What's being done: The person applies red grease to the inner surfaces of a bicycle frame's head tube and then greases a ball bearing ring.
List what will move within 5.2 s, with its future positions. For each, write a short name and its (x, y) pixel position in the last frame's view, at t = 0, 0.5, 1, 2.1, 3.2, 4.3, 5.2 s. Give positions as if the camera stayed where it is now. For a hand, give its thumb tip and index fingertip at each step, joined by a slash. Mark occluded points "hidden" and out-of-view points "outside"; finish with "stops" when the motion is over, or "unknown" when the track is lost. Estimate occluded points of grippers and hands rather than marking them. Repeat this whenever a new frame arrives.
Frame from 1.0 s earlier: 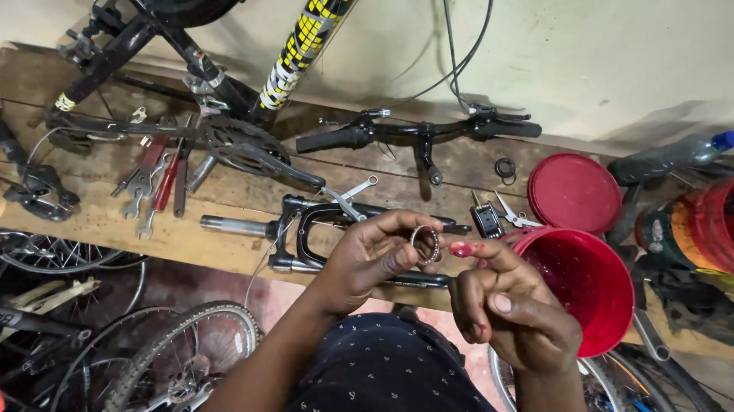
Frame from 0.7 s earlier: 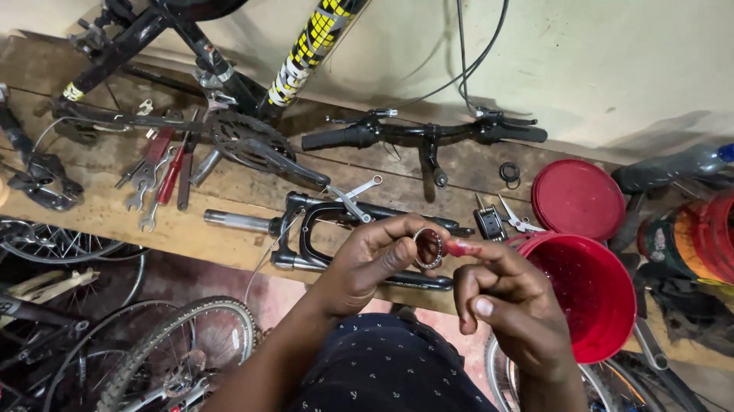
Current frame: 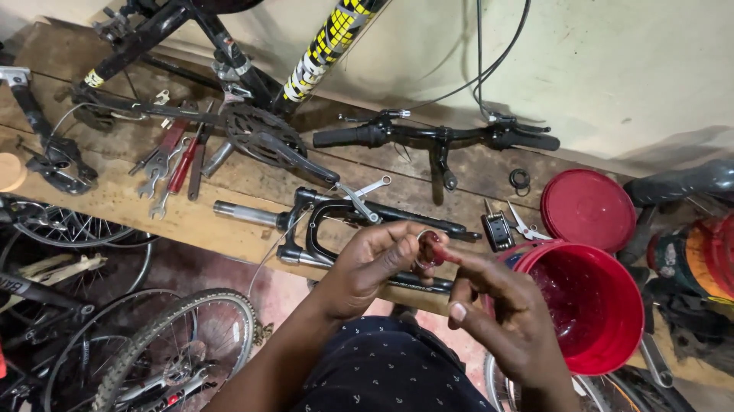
metal ball bearing ring: (430, 248) (420, 244) (418, 238) (422, 230) (425, 231) (425, 252) (414, 240)
left hand: (417, 244)/(443, 246) (407, 223)/(437, 248) (402, 218)/(434, 244) (428, 251)/(425, 208) (422, 242)/(438, 208) (422, 272)/(440, 235) (427, 257)/(412, 221)
right hand: (452, 302)/(441, 250) (445, 295)/(442, 245) (442, 301)/(436, 256) (450, 294)/(436, 237) (480, 266)/(450, 215) (473, 252)/(431, 254) (475, 254)/(426, 241)

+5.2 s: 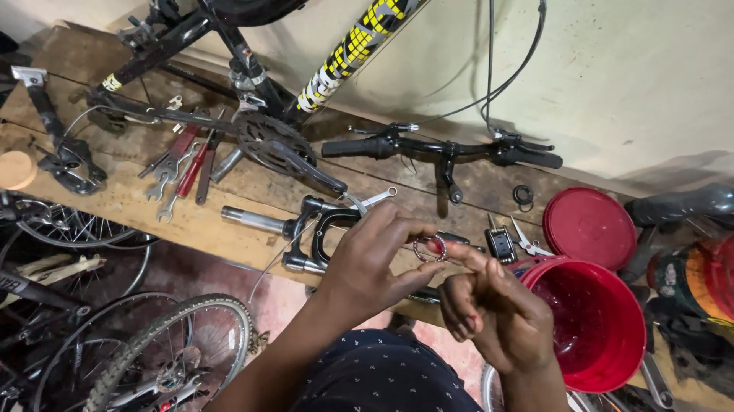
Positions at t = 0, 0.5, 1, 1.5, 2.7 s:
metal ball bearing ring: (430, 248) (426, 241) (418, 238) (422, 244) (406, 218)
left hand: (442, 266)/(429, 230) (431, 260)/(429, 224) (406, 228)/(426, 239) (415, 252)/(440, 230) (414, 240)/(413, 203)
right hand: (490, 264)/(442, 250) (521, 260)/(452, 246) (526, 314)/(508, 206) (504, 334)/(490, 214) (436, 293)/(427, 254)

